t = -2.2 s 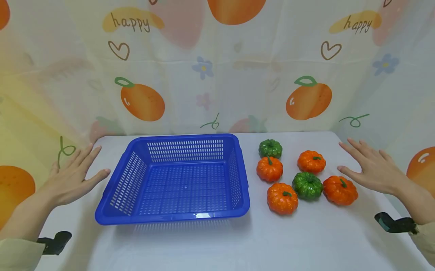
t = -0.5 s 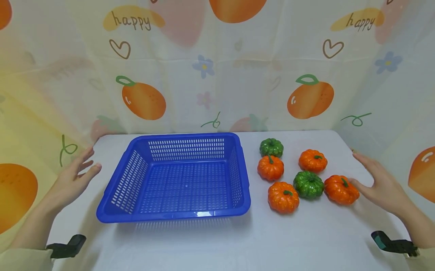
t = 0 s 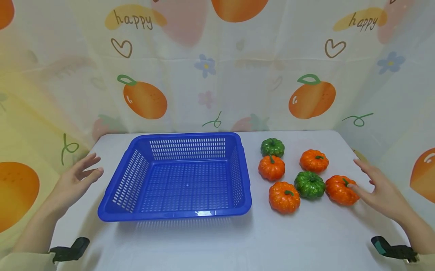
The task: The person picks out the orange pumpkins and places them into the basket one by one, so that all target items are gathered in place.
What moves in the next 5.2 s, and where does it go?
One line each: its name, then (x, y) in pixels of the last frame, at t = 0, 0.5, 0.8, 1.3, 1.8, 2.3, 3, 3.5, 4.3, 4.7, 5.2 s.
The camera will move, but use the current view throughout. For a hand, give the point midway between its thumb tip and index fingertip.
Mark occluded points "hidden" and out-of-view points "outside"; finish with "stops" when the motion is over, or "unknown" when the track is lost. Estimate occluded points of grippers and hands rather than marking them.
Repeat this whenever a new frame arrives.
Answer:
orange toy pumpkin: (342, 190) (342, 190) (342, 190) (342, 190) (343, 190) (343, 191) (344, 182) (337, 176) (319, 161) (302, 157) (282, 150)
left hand: (96, 162) (102, 167) (109, 170) (115, 173) stops
right hand: (345, 173) (345, 176) (346, 178) (343, 181) (339, 185) (337, 187) (341, 179) (333, 174) (315, 160) (299, 155) (279, 148)

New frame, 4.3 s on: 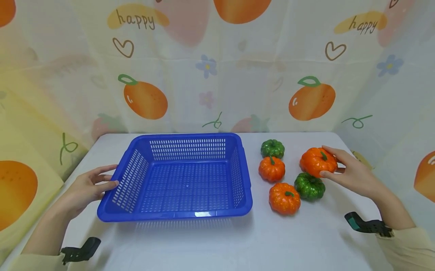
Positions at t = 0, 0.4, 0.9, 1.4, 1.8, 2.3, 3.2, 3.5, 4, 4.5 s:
orange toy pumpkin: (319, 163) (303, 158) (283, 151) (261, 144) (244, 142) (225, 142) (196, 153) (190, 156) (184, 161) (179, 163)
right hand: (315, 161) (299, 156) (279, 149) (258, 142) (240, 140) (221, 140) (191, 151) (185, 154) (180, 159) (175, 160)

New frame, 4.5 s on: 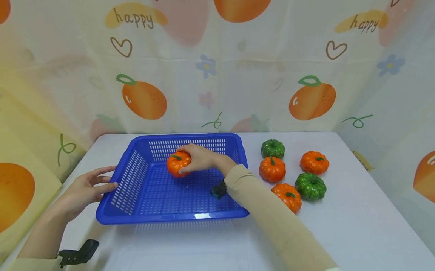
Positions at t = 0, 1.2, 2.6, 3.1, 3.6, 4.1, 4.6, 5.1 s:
orange toy pumpkin: (179, 164) (168, 170) stops
right hand: (175, 161) (162, 166) (159, 159) (161, 154) (176, 151) (196, 151) (219, 157) (240, 163)

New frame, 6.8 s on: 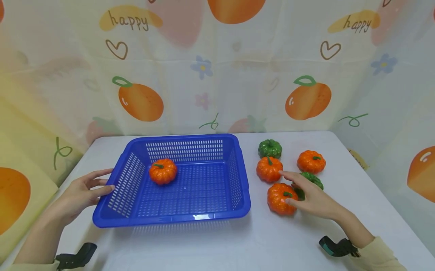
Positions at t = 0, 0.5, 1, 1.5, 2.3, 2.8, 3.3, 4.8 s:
orange toy pumpkin: (282, 199) (282, 199) (283, 198) (283, 198) (284, 197) (285, 192) (285, 183) (271, 158)
right hand: (277, 186) (277, 192) (275, 196) unknown

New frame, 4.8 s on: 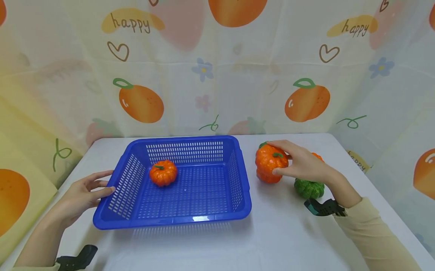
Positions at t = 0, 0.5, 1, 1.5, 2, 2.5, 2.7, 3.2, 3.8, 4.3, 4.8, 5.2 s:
orange toy pumpkin: (272, 160) (260, 152) (249, 148) (237, 146) (226, 145) (216, 148) (213, 149) (205, 152) (199, 157) (197, 160) (197, 163) (197, 166)
right hand: (265, 157) (253, 150) (241, 146) (229, 144) (218, 143) (209, 145) (206, 147) (198, 149) (192, 154) (189, 157) (189, 160) (189, 163)

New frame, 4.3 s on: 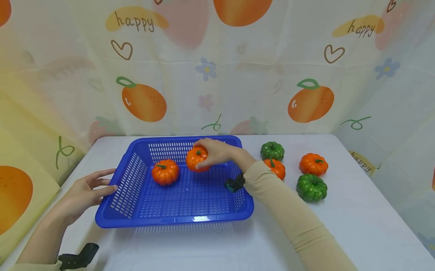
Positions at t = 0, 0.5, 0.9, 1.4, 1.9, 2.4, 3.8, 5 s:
orange toy pumpkin: (199, 160) (199, 163) (199, 166) (201, 168) stops
right hand: (192, 156) (191, 160) (192, 163) (192, 166) (193, 167) (195, 168) (197, 153) (228, 144)

